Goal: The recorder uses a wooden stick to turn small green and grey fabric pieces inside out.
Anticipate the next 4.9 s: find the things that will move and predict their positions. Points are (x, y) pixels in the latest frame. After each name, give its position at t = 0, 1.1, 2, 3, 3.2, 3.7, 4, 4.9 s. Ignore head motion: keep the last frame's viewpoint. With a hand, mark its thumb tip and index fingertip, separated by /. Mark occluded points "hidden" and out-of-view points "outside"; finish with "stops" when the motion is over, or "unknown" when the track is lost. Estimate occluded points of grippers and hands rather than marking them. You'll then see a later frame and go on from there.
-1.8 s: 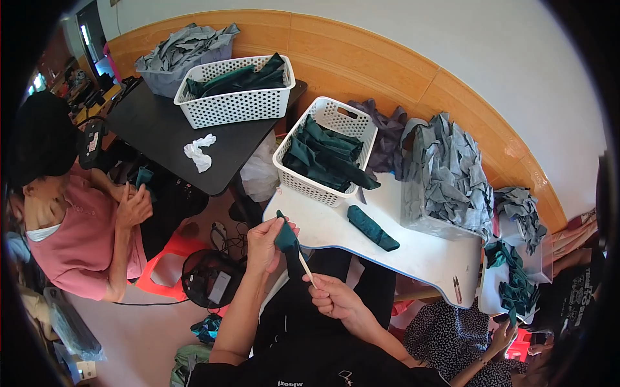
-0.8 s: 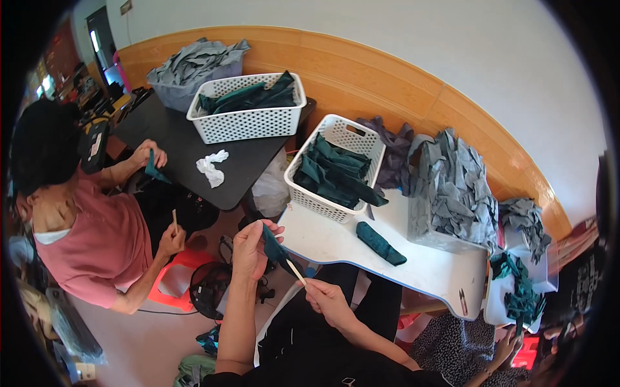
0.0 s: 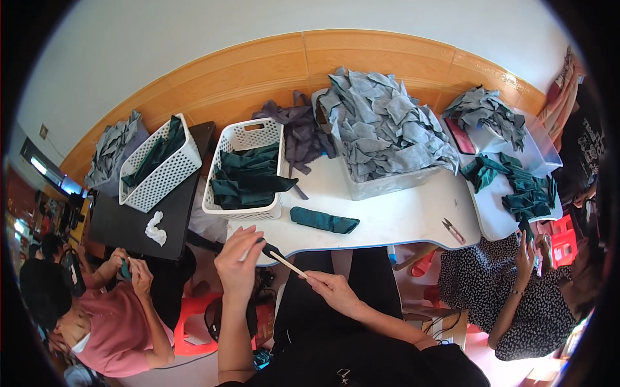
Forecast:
wooden stick: (292, 267) (287, 269) (288, 267) (285, 274) (288, 272) (286, 271) (290, 274) (319, 215)
dark green fabric piece: (269, 250) (257, 265) (257, 250) (259, 253) (264, 254) (256, 251) (263, 254) (248, 244)
left hand: (258, 254)/(256, 243) (228, 251)/(245, 240) (236, 242)/(244, 230) (241, 241)/(248, 236) (248, 243)/(255, 239) (243, 241)/(250, 234) (253, 245)/(262, 242) (227, 247)/(229, 237)
right hand: (307, 290)/(300, 283) (299, 288)/(294, 277) (295, 285)/(285, 282) (292, 293)/(282, 289) (293, 293)/(284, 287) (295, 292)/(285, 289) (296, 292)/(286, 289) (302, 264)/(301, 255)

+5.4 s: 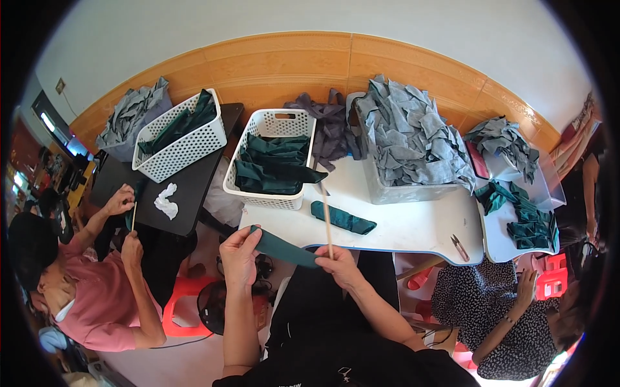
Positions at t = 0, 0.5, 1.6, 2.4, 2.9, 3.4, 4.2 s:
wooden stick: (327, 224) (350, 224) (363, 199) (360, 222) (355, 222) (348, 237) (345, 255)
dark green fabric piece: (285, 250) (293, 251) (341, 220) (348, 221) (362, 214) (357, 216) (357, 216)
dark green fabric piece: (343, 219) (343, 219) (343, 219) (352, 223) (345, 208) (317, 226) (326, 231)
left hand: (254, 242)/(255, 235) (247, 245)/(251, 241) (329, 258)/(335, 257) (328, 229)/(341, 233) (326, 211)/(333, 209) (302, 225)/(307, 219) (327, 249)/(328, 239)
right hand: (314, 271)/(313, 266) (325, 269)/(328, 256) (360, 233)/(365, 224) (365, 243)/(368, 239) (351, 250)/(355, 244) (368, 269)/(359, 268) (351, 272)/(342, 270)

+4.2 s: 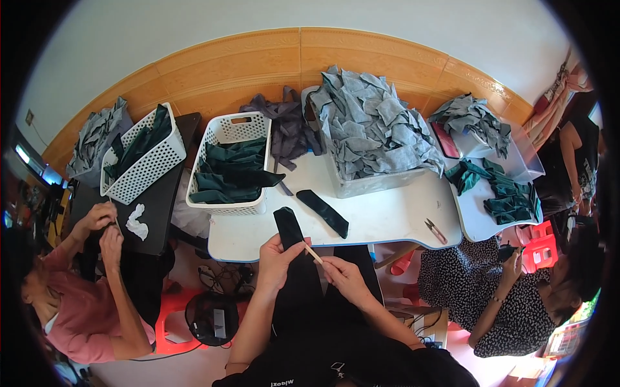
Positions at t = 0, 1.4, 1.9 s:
wooden stick: (315, 255) (292, 263) (283, 272)
dark green fabric piece: (291, 235) (266, 247) (257, 255)
left hand: (295, 252)/(295, 241) (251, 237)/(259, 230) (249, 246)/(256, 240)
right hand: (322, 273)/(314, 271) (303, 284)/(292, 285) (295, 293)/(284, 294)

